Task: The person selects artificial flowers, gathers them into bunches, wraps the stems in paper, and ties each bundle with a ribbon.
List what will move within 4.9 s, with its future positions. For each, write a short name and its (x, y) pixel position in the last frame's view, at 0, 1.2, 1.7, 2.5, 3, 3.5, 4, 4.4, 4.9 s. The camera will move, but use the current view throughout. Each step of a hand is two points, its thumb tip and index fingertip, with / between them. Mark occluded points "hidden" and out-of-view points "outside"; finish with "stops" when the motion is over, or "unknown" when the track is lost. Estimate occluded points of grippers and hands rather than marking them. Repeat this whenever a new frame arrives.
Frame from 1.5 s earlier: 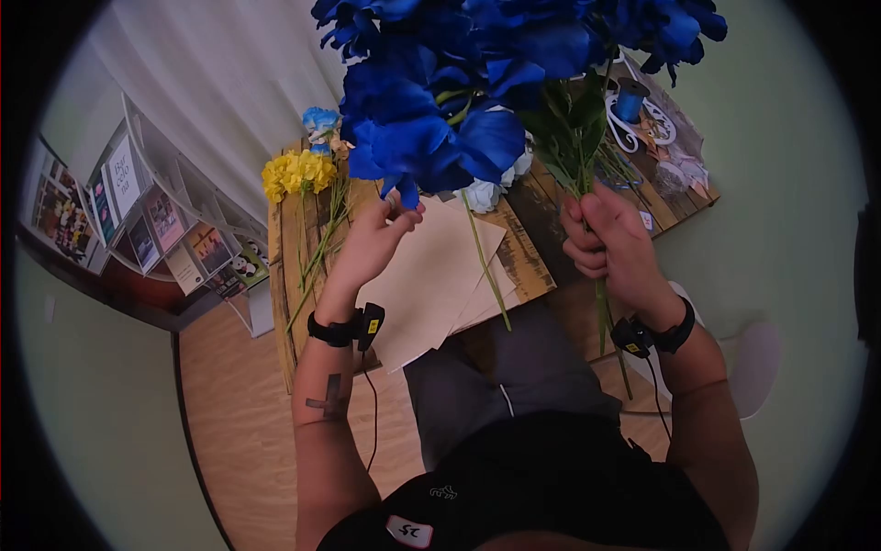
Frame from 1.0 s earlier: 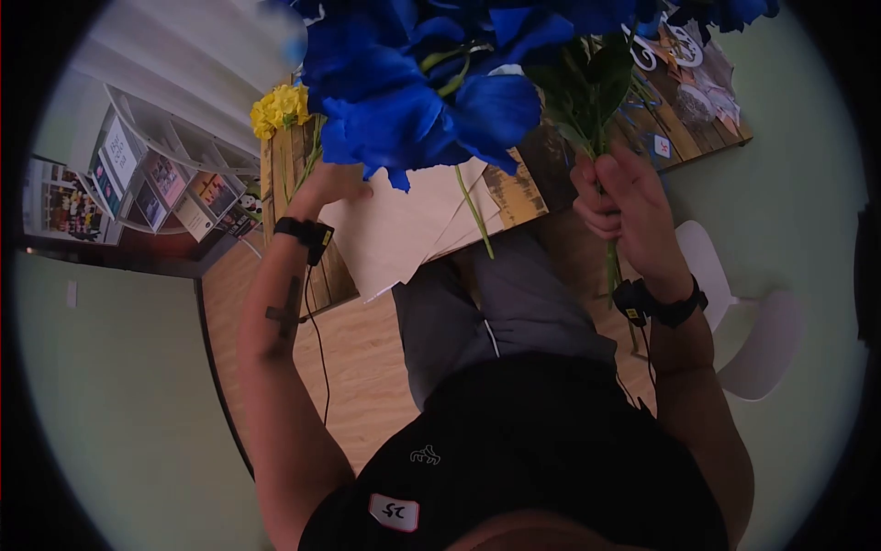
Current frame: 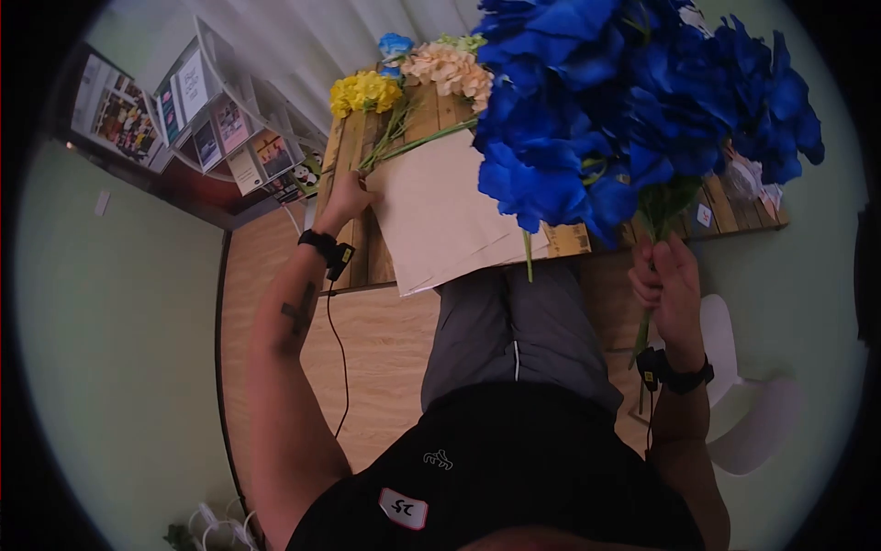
blue artificial flower bouquet: (640, 131) (390, 90) (338, 50) (345, 166) (374, 138) (394, 166) (395, 118) (347, 59) (327, 80)
patterned kraft wrapping paper sheet: (440, 207) (347, 248) (315, 234) (385, 280) (411, 273) (251, 174) (280, 172) (400, 231) (452, 142)
left hand: (380, 197)/(365, 191) (305, 225)/(304, 211) (181, 183)/(193, 143) (391, 197)/(405, 144) (392, 189)/(403, 145) (356, 275)/(367, 234) (331, 198)/(360, 158) (346, 181)/(378, 152) (405, 182)/(408, 150)
right hand: (659, 244)/(642, 258) (464, 213)/(456, 232) (422, 200)/(407, 223) (437, 248)/(438, 268) (436, 230)/(430, 238) (448, 242)/(431, 248) (460, 201)/(438, 219) (432, 153)/(429, 184) (406, 173)/(404, 194)

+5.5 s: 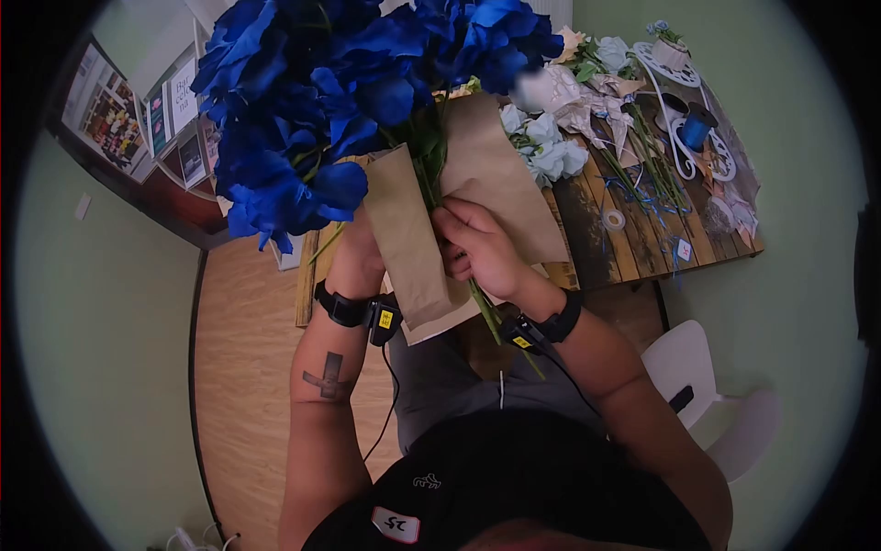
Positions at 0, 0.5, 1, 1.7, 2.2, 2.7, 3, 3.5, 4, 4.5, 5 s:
blue artificial flower bouquet: (365, 96) (376, 101) (381, 99) (388, 103) (372, 94) (325, 100) (340, 85) (327, 101) (326, 100) (335, 105) (335, 107)
patterned kraft wrapping paper sheet: (420, 220) (447, 216) (455, 218) (447, 229) (448, 219) (425, 209) (443, 205) (438, 202) (423, 214) (428, 225) (426, 225)
left hand: (399, 190)/(419, 179) (423, 169)/(441, 153) (432, 176)/(453, 151) (453, 163)/(448, 140) (449, 165)/(447, 146) (404, 145)/(402, 116) (414, 151)/(408, 109) (411, 153)/(406, 114) (403, 158)/(401, 123) (408, 162)/(420, 136) (410, 163)/(426, 114)
right hand: (435, 210)/(435, 233) (443, 225)/(424, 218) (442, 225)/(429, 224) (446, 214)/(433, 196) (437, 220)/(420, 209) (451, 202)/(445, 183) (461, 169)/(472, 138) (453, 134)/(456, 119) (421, 150)/(408, 123) (423, 147)/(429, 126) (438, 164)/(426, 171)

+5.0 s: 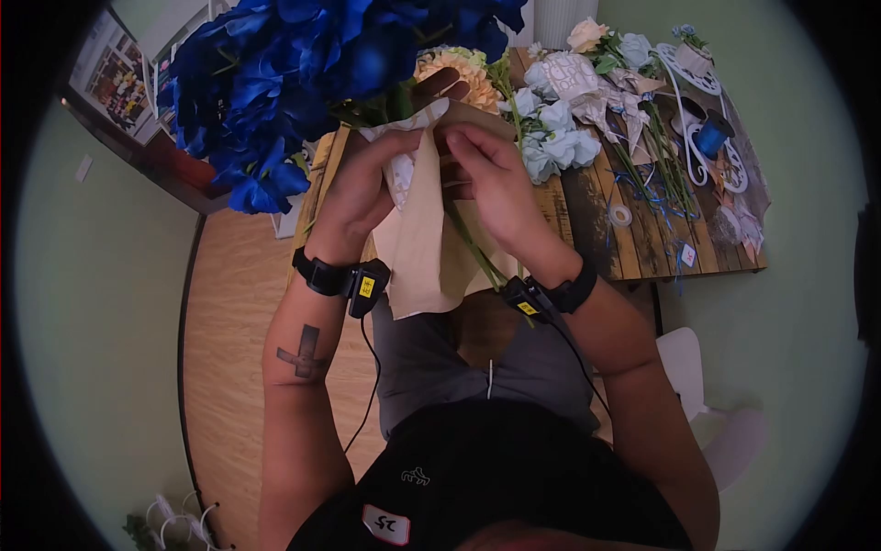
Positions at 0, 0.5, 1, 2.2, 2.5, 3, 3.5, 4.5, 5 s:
blue artificial flower bouquet: (344, 69) (339, 65) (340, 45) (354, 45) (353, 45) (355, 48) (360, 46) (376, 54) (361, 49)
patterned kraft wrapping paper sheet: (429, 200) (438, 189) (445, 179) (442, 191) (438, 191) (440, 198) (439, 198) (448, 195) (436, 195)
left hand: (419, 132)/(440, 84) (419, 134)/(432, 99) (434, 112)/(431, 98) (455, 106)/(448, 105) (448, 117)/(443, 123) (442, 119)/(451, 99) (451, 111)/(453, 100) (423, 131)/(438, 116) (406, 134)/(432, 123)
right hand: (448, 138)/(434, 144) (432, 179)/(415, 170) (435, 167)/(419, 160) (436, 162)/(427, 181) (440, 159)/(431, 186) (455, 128)/(429, 154) (467, 116)/(428, 131) (465, 127)/(444, 138) (446, 132)/(426, 142)

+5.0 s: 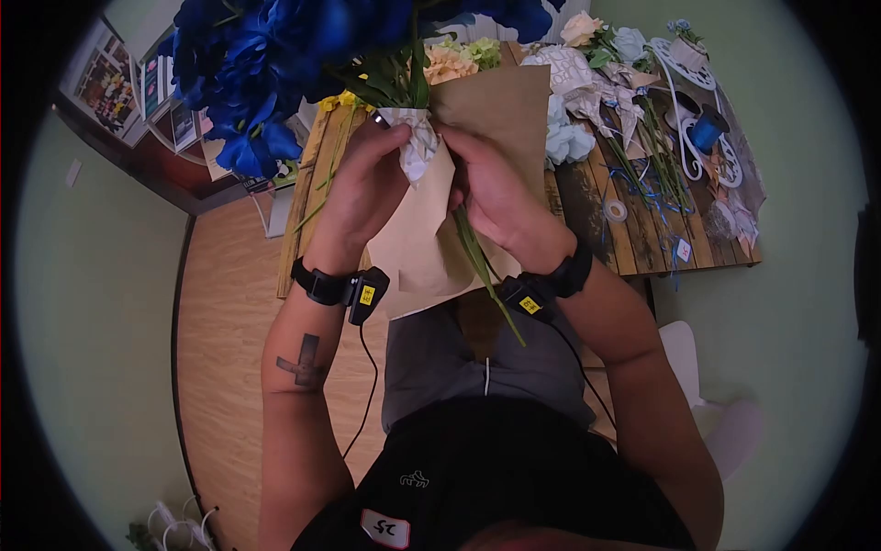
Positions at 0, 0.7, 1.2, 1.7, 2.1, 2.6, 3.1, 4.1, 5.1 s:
blue artificial flower bouquet: (351, 41) (364, 50) (327, 53) (343, 53) (348, 53) (345, 43) (290, 24) (264, 61) (280, 35)
patterned kraft wrapping paper sheet: (429, 193) (426, 199) (435, 200) (425, 192) (412, 191) (437, 194) (435, 185) (425, 184) (456, 177)
left hand: (398, 129)/(425, 117) (397, 128)/(438, 127) (393, 119)/(424, 118) (409, 123)/(437, 121) (409, 124)/(432, 122) (405, 113)/(426, 114) (390, 100)/(405, 82) (360, 95)/(384, 89) (375, 97)/(402, 86)
right hand: (439, 127)/(418, 137) (441, 136)/(414, 136) (493, 175)/(509, 141) (451, 210)/(435, 188) (424, 221)/(420, 186) (425, 336)/(418, 309) (434, 260)/(419, 262) (484, 331)/(502, 301) (508, 199)/(505, 193)

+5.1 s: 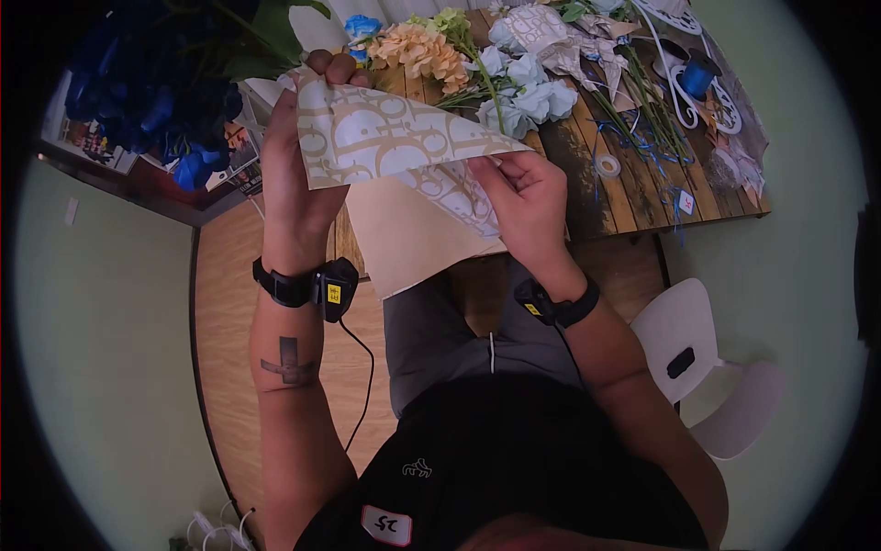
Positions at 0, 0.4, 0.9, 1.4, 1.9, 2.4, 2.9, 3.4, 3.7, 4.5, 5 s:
blue artificial flower bouquet: (200, 55) (214, 55) (210, 55) (207, 72) (213, 77) (227, 62) (234, 58) (240, 57) (257, 57) (282, 48) (338, 15)
patterned kraft wrapping paper sheet: (406, 149) (404, 155) (405, 152) (405, 142) (399, 153) (411, 154) (416, 153) (421, 149) (402, 137) (437, 166) (448, 181)
left hand: (303, 86)/(327, 69) (303, 88)/(325, 66) (315, 79)/(337, 63) (338, 84)/(351, 67) (323, 76)/(347, 68) (333, 82)/(359, 64) (334, 80)/(357, 61) (343, 74)/(372, 61) (375, 64)/(410, 75) (385, 80)/(410, 87) (410, 76)/(437, 77)
right hand: (473, 164)/(471, 158) (446, 190)/(435, 186) (494, 219)/(470, 209) (432, 188)/(434, 171) (440, 210)/(439, 194) (468, 186)/(479, 133) (496, 175)/(505, 152) (496, 161)/(489, 125) (449, 164)/(408, 137) (415, 132)/(446, 97) (412, 133)/(419, 100)

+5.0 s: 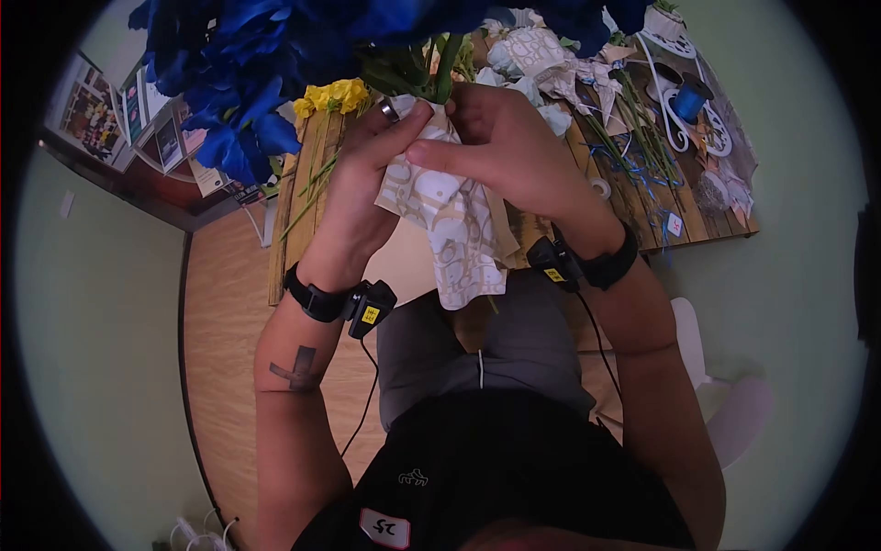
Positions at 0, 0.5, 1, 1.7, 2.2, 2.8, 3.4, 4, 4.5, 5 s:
blue artificial flower bouquet: (351, 34) (363, 35) (500, 3) (482, 16) (477, 22) (434, 15) (303, 37) (424, 301) (438, 252) outside
patterned kraft wrapping paper sheet: (447, 204) (473, 190) (452, 175) (442, 198) (443, 204) (432, 209) (433, 207) (430, 157) (451, 133) (419, 139)
left hand: (416, 101)/(441, 102) (386, 119)/(429, 101) (432, 129)/(433, 119) (415, 130)/(439, 141) (435, 142)/(440, 138) (426, 161)/(426, 143) (385, 118)/(404, 101) (373, 221)/(426, 196) (463, 262)/(467, 237) (434, 244)/(394, 209)
right hand: (415, 156)/(422, 123) (428, 138)/(427, 133) (450, 93)/(434, 85) (436, 99)/(403, 83) (427, 111)/(408, 127) (391, 105)/(398, 127) (378, 95)/(433, 97) (417, 6)/(450, 24) outside/(465, 14) (403, 17)/(421, 33)

